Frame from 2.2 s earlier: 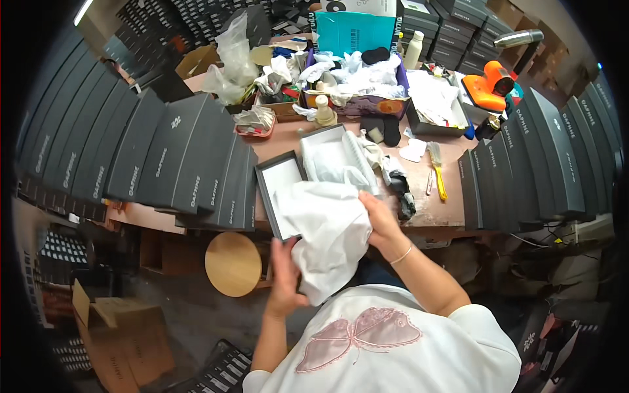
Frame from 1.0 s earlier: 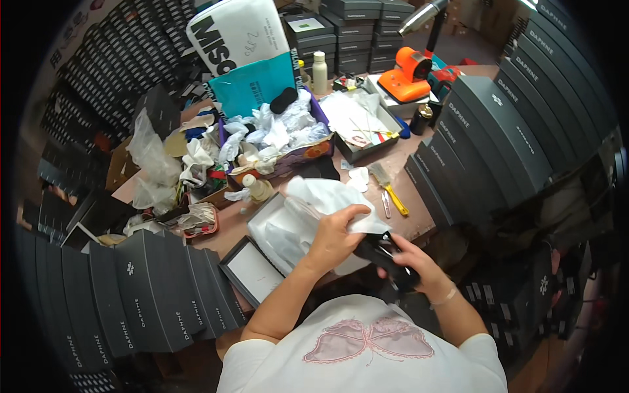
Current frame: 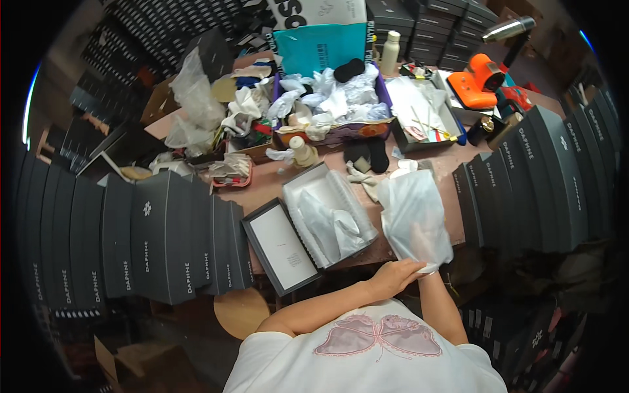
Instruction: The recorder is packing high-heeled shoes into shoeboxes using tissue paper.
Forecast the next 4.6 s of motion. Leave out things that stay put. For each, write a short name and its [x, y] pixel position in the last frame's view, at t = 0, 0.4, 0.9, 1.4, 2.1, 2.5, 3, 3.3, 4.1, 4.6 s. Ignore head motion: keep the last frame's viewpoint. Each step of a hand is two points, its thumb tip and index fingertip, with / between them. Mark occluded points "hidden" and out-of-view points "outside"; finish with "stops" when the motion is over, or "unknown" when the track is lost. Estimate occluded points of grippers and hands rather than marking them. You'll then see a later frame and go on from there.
white shoe dust bag: [415, 216] [412, 210] [412, 210] [412, 210] [408, 208] [392, 208] [310, 270] [317, 216] hidden hidden
shoe wrapped in white bag: [329, 222] [321, 225] [304, 225] [313, 226] [313, 226] [313, 226] [313, 226] hidden hidden hidden
white foam wrapping sheet: [348, 204] [348, 204] [348, 204] [329, 216] [357, 204] [333, 221] [333, 221] [333, 221] [278, 243] hidden
gray shoebox base: [328, 216] [328, 216] [328, 216] [328, 216] [328, 216] [328, 216] [328, 216] [328, 216] [317, 233] [329, 242]
gray DAPHNE shoebox lid: [281, 247] [281, 247] [281, 247] [281, 247] [281, 247] [281, 247] [281, 247] [281, 247] [276, 251] [306, 230]
left hand: [413, 280]/[419, 267] [313, 263]/[322, 269] [344, 266]/[338, 265] [343, 238]/[336, 230] [356, 234]/[357, 219] [363, 226]/[380, 225] [286, 272]/[268, 229] [328, 224]/[313, 219] [319, 264]/[313, 259] [299, 282]/[307, 268]
right hand: [417, 219]/[415, 213] [345, 242]/[348, 231] [330, 243]/[333, 239] [361, 209]/[364, 209] [431, 218]/[431, 203] [383, 241]/[373, 241] [349, 302]/[343, 263] [327, 248]/[337, 222] [322, 245]/[310, 217] [343, 216]/[345, 201]

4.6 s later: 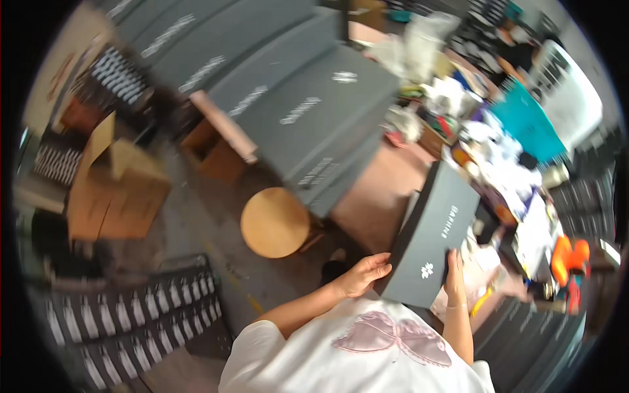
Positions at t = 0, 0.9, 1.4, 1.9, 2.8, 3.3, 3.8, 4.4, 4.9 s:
gray shoebox base: [418, 255] [413, 242] stops
gray DAPHNE shoebox lid: [432, 237] [410, 237] stops
left hand: [391, 266]/[400, 261] [418, 258]/[429, 243] [399, 341]/[402, 333] [400, 324]/[398, 319] [396, 330]/[396, 330] [398, 326]/[395, 329] [401, 328]/[400, 329] [393, 331]/[401, 326] [400, 326]/[399, 327]
right hand: [446, 250]/[451, 241] [420, 305]/[419, 302] [413, 327]/[412, 327] [393, 355]/[391, 359] [420, 325]/[423, 322] [422, 327]/[425, 324] [430, 321]/[433, 317] stops

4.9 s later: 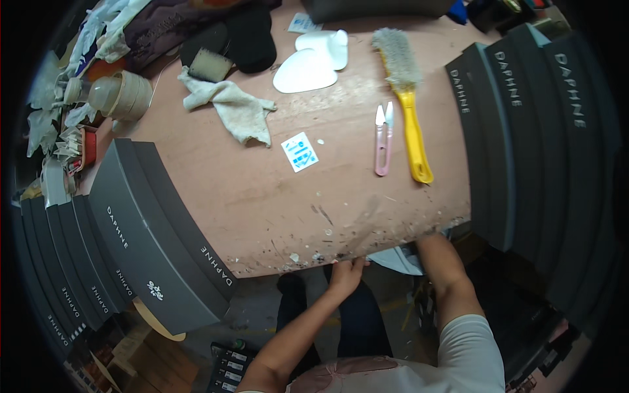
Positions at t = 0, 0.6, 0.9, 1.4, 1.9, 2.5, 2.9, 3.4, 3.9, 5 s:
gray plastic bag: [396, 259] [411, 269] stops
large bunch of crumpled tissue paper: hidden [427, 289] [444, 289] [470, 211] outside outside outside outside stops
small wad of tissue paper: hidden hidden hidden hidden hidden hidden hidden hidden [305, 287] [292, 310]
left hand: [361, 258]/[363, 257] [370, 261]/[367, 263] [418, 280]/[439, 278] [384, 220]/[444, 181] unknown
right hand: [399, 203]/[398, 192] [440, 292]/[444, 278] [462, 328]/[471, 312] outside outside unknown

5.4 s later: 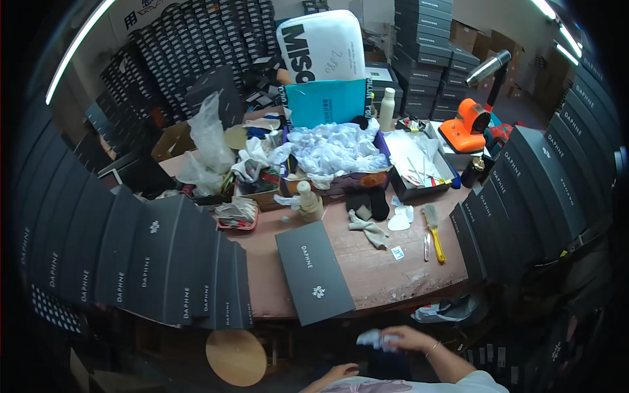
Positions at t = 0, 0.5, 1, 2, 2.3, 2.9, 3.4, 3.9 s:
gray shoebox base: [317, 272] [310, 275] [329, 279] [441, 246] stops
gray DAPHNE shoebox lid: [313, 272] [309, 270] [320, 271] [456, 240] stops
small wad of tissue paper: [376, 340] [368, 152] hidden hidden hidden hidden hidden hidden
yellow-handled brush: [433, 232] [428, 233] [423, 234] [400, 247] stops
closed gray DAPHNE shoebox: hidden hidden hidden hidden hidden hidden [278, 289] [333, 273]
left hand: [355, 371]/[353, 365] [296, 310]/[290, 310] [298, 314]/[302, 311] [361, 286]/[357, 277] [275, 334]/[269, 325] [251, 359]/[248, 351] [201, 301]/[237, 264] [309, 283]/[310, 285]
right hand: [386, 343]/[380, 336] [357, 168]/[360, 150] [421, 263]/[426, 253] [387, 278]/[378, 266] unknown

